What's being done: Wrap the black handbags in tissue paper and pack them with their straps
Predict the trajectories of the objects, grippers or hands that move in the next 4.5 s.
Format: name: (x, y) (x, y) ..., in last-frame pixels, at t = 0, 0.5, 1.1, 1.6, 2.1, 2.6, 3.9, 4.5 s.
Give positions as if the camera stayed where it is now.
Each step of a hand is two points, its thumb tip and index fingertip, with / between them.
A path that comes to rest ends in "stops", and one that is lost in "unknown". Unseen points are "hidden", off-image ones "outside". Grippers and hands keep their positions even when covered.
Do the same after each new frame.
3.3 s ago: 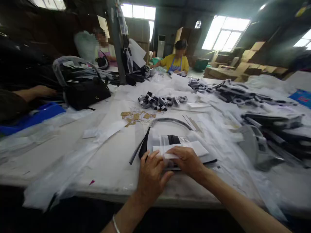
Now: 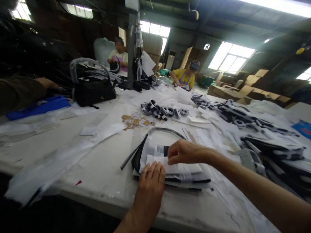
black handbag wrapped in tissue: (168, 162) (164, 160) (168, 159) (167, 168) (173, 168) (178, 175) stops
brown hang tag with string: hidden hidden hidden hidden (141, 122) (140, 120) (149, 152) (161, 136)
left hand: (162, 179)/(166, 167) (160, 178)/(164, 166) (165, 180)/(166, 167) (139, 135)/(139, 135) (148, 125)/(146, 123) (145, 107)/(141, 111) (160, 139)/(157, 142) (166, 132)/(163, 136)
right hand: (171, 162)/(171, 163) (158, 145)/(158, 136) (163, 154)/(163, 141) (171, 164)/(171, 155) (171, 164)/(171, 154) (174, 141)/(170, 138) (171, 138)/(172, 140) (172, 137)/(170, 143)

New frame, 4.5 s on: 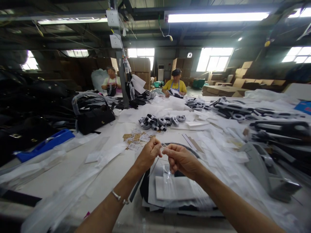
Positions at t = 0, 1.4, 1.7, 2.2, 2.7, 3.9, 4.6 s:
black handbag wrapped in tissue: (176, 184) (174, 177) (174, 179) (174, 179) (169, 176) stops
brown hang tag with string: (157, 149) (156, 152) (161, 155) (159, 154) (154, 150) (152, 152) (147, 152)
left hand: (162, 143)/(160, 148) (154, 148)/(158, 146) (154, 151)/(155, 153) (151, 150)/(151, 151) (149, 145)/(151, 147) (151, 147)/(154, 150) (148, 147)/(144, 151)
right hand: (165, 148)/(166, 154) (157, 151)/(156, 152) (156, 153)/(155, 152) (166, 155)/(164, 158) (154, 147)/(158, 149) (149, 149)/(151, 150) (147, 146)/(149, 149)

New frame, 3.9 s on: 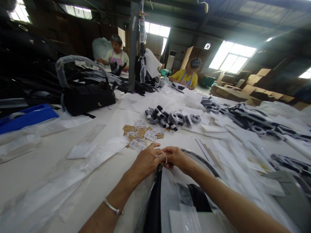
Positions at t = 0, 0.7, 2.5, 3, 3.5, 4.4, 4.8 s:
black handbag wrapped in tissue: (190, 208) (191, 209) (206, 215) (208, 224) outside (194, 186) (200, 213)
brown hang tag with string: (164, 162) (156, 160) (151, 159) stops
coiled strap in plastic wrap: (188, 120) (188, 120) (188, 120) (188, 120) (188, 120) (191, 119) (190, 170)
left hand: (164, 155)/(166, 158) (158, 154)/(152, 157) (149, 147)/(148, 140) unknown
right hand: (160, 156)/(160, 155) (158, 151)/(158, 155) (175, 166)/(170, 155) (241, 218)/(227, 202) outside/(232, 229) (190, 124)/(190, 123) (201, 178)/(191, 171)

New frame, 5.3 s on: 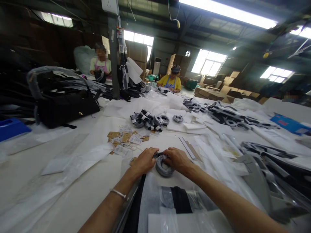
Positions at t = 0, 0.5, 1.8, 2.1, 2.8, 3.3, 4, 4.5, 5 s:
black handbag wrapped in tissue: (175, 208) (177, 202) stops
cardboard strip: hidden hidden (183, 143) (181, 142) (176, 140) (161, 151) (158, 153) (158, 153) (165, 155)
cardboard strip: hidden hidden (184, 144) (182, 143) (177, 141) (162, 152) (179, 144) (185, 147) (190, 149)
left hand: (151, 161)/(159, 151) (161, 158)/(158, 156) (159, 159)/(160, 155) (159, 159)/(160, 155) (163, 149)/(161, 143) (161, 145)/(161, 147) (162, 146)/(159, 147) (161, 144)/(158, 150) (160, 143)/(159, 151)
right hand: (166, 160)/(164, 157) (164, 156)/(162, 154) (184, 148)/(186, 147) unknown

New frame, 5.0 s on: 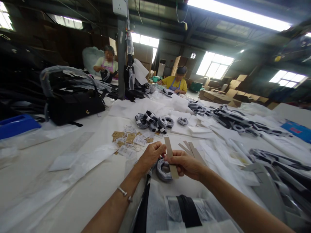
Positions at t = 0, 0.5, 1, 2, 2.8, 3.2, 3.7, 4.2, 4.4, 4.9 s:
coiled strap in plastic wrap: (165, 170) (166, 168) (167, 166) (165, 163) (165, 166) (164, 166) (165, 167) (166, 168) stops
cardboard strip: (171, 158) (181, 158) (179, 171) (168, 169) (169, 171) (166, 166) (164, 159) (162, 154) (161, 152) (164, 151)
left hand: (167, 146)/(165, 153) (161, 164)/(163, 159) (161, 160)/(164, 156) (162, 159)/(166, 155) (162, 145)/(167, 157) (165, 151)/(165, 154) (165, 155)/(162, 156) (163, 156)/(163, 152) (162, 155)/(160, 147) (163, 152)/(161, 142)
right hand: (167, 160)/(167, 160) (174, 167)/(175, 162) (171, 169)/(174, 171) (171, 159)/(165, 158) (170, 158)/(162, 153) (168, 164)/(164, 158) (165, 159)/(163, 159) (163, 155)/(164, 155) (163, 157)/(165, 153) (166, 160)/(170, 157)

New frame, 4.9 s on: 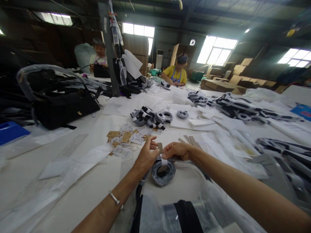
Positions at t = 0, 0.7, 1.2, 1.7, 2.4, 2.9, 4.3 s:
coiled strap in plastic wrap: (163, 171) (162, 170) (160, 166) (160, 168) (162, 169) (161, 167) (162, 164)
cardboard strip: (160, 149) (161, 150) (157, 154) (155, 155) hidden hidden hidden
left hand: (160, 151)/(157, 139) (162, 160)/(158, 155) (158, 156)/(155, 154) (154, 160)/(155, 153) (155, 163)/(158, 160) (156, 162)/(158, 160) (159, 159)/(159, 156)
right hand: (162, 159)/(167, 155) (160, 159)/(162, 157) (158, 153)/(156, 153) (159, 157)/(155, 156) (161, 160)/(157, 159) (200, 159)/(196, 156) outside

